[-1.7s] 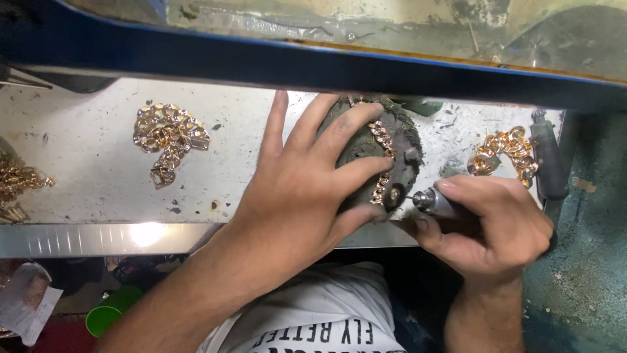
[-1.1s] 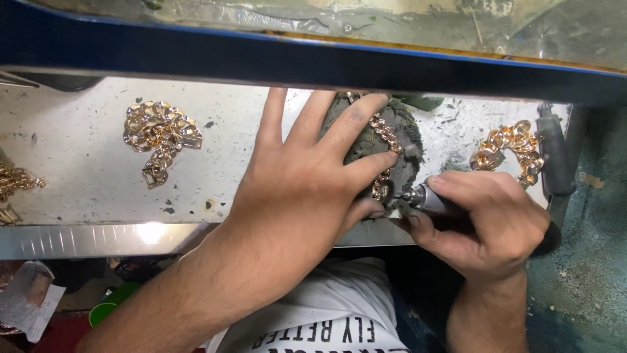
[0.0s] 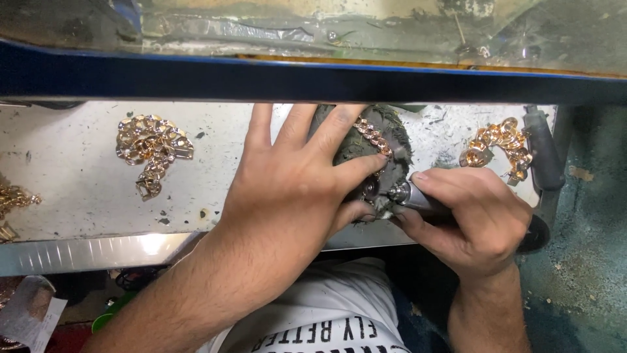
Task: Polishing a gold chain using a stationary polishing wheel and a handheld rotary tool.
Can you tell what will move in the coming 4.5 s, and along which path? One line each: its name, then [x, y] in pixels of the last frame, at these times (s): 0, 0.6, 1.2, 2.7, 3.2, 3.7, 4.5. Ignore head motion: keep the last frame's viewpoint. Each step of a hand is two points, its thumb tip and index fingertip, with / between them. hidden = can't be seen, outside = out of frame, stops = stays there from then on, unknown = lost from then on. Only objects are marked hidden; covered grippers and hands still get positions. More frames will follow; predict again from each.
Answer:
gold link chain bracelet: [384, 152] [383, 152] [385, 153] [347, 169] [369, 156] [375, 159] [379, 158]
gray handheld rotary tool: [423, 198] [429, 193] [430, 193] [480, 115] [458, 183] [434, 206] [447, 208]
left hand: [358, 216]/[380, 157] [362, 209]/[373, 161] [362, 214]/[380, 158] [338, 230]/[339, 248] [366, 225]/[369, 165] [370, 227]/[372, 172] [373, 234]/[376, 174]
right hand: [400, 205]/[420, 178] [405, 200]/[430, 176] [404, 200]/[425, 176] [451, 102]/[484, 89] [429, 184]/[469, 163] [409, 218]/[437, 185] [425, 227]/[463, 195]

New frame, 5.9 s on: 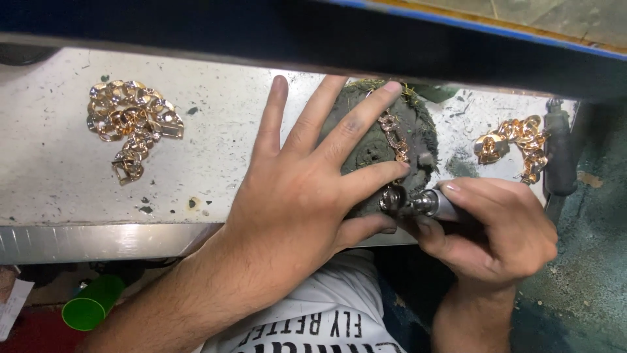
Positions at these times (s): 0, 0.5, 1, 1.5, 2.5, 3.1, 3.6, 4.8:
gold link chain bracelet: [401, 154] [400, 155] [398, 170] [395, 154] [396, 153] [397, 156] [397, 162] [393, 161]
gray handheld rotary tool: [445, 206] [447, 202] [524, 152] [445, 213] [447, 205] [450, 204] [465, 207] [440, 207]
left hand: [385, 226]/[396, 171] [383, 230]/[396, 171] [371, 243]/[401, 196] [377, 229]/[401, 167] [380, 228]/[404, 164] [381, 228]/[404, 166] [384, 232]/[404, 178] [379, 235]/[403, 170]
right hand: [417, 211]/[449, 188] [416, 209]/[449, 183] [510, 139]/[545, 128] [414, 227]/[456, 207] [421, 214]/[457, 206] [421, 215]/[459, 203] [437, 223]/[487, 207] [416, 220]/[448, 203]

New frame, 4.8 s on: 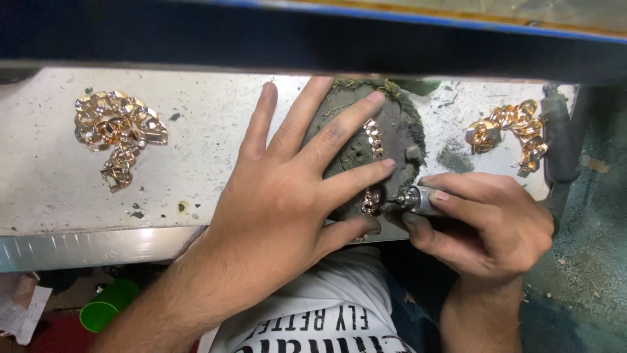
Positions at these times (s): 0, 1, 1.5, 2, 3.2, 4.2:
gold link chain bracelet: [377, 157] [369, 211] [372, 204] [369, 204] [365, 202] [370, 197]
gray handheld rotary tool: [429, 201] [490, 191] [491, 186] [433, 190] [482, 165] [426, 211]
left hand: [368, 232]/[387, 166] [380, 247]/[393, 175] [368, 234]/[375, 168] [363, 234]/[336, 198] [370, 250]/[383, 185] [363, 227]/[384, 175]
right hand: [406, 216]/[437, 196] [473, 187]/[514, 186] [405, 184]/[499, 145] [388, 199]/[398, 148] [443, 167]/[495, 139] [405, 221]/[429, 194]

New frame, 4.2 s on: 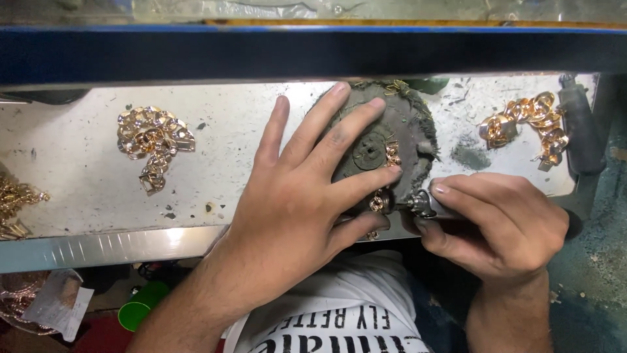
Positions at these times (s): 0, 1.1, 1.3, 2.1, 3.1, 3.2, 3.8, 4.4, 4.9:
gray handheld rotary tool: [439, 207] [435, 209] [434, 207] [522, 120] [450, 194] [448, 192] [448, 189] [465, 192] [452, 186]
left hand: [376, 224]/[393, 172] [373, 226]/[396, 171] [379, 227]/[396, 174] [386, 242]/[404, 179] [381, 211]/[396, 154] [380, 210]/[397, 152] [383, 212]/[398, 155] [389, 213]/[406, 151] [378, 211]/[397, 152]
right hand: [418, 218]/[441, 190] [425, 217]/[440, 191] [421, 216]/[435, 190] [503, 100]/[536, 84] [419, 196]/[449, 172] [418, 197]/[451, 171] [420, 193]/[452, 169] [428, 197]/[469, 173] [422, 192]/[455, 166]

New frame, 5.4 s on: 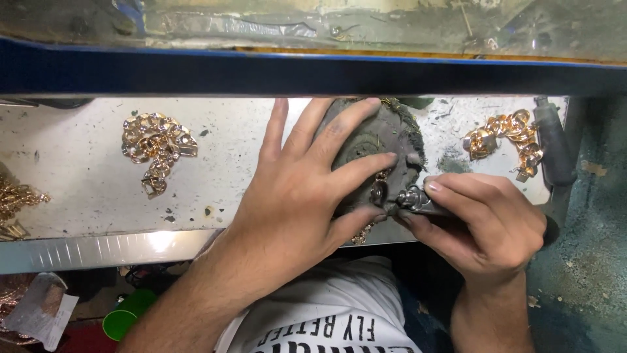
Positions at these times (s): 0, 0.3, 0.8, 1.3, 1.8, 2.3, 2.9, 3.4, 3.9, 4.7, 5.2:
gold link chain bracelet: [376, 191] [377, 201] [374, 204] [375, 211] [375, 211] [371, 214] [374, 207] [379, 212] [379, 210] [370, 225] [356, 210]
gray handheld rotary tool: [431, 203] [498, 157] [443, 227] [435, 225] [433, 223] [432, 228] [440, 222] [478, 211] [477, 189] [462, 198] [463, 184]
left hand: [373, 218]/[390, 156] [373, 229]/[390, 174] [368, 227]/[377, 183] [366, 228]/[380, 182] [368, 230]/[380, 180] [364, 229]/[377, 182] [367, 231]/[378, 183] [370, 232]/[391, 184] [386, 222]/[372, 205] [340, 254]/[328, 243] [277, 232]/[292, 231]
right hand: [404, 206]/[434, 185] [477, 155]/[517, 133] [418, 230]/[443, 207] [406, 229]/[432, 210] [407, 225]/[432, 206] [408, 235]/[428, 213] [416, 225]/[444, 203] [463, 210]/[476, 183] [436, 184]/[497, 153] [410, 213]/[426, 161] [417, 193]/[434, 150]

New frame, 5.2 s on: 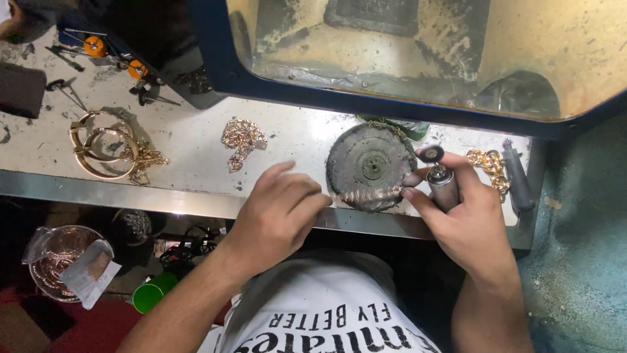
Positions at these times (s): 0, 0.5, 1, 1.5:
gold link chain bracelet: [367, 195] [368, 184] stops
left hand: [313, 202]/[324, 200] [333, 208]/[330, 179] [321, 192]/[324, 170] [318, 184]/[315, 163]

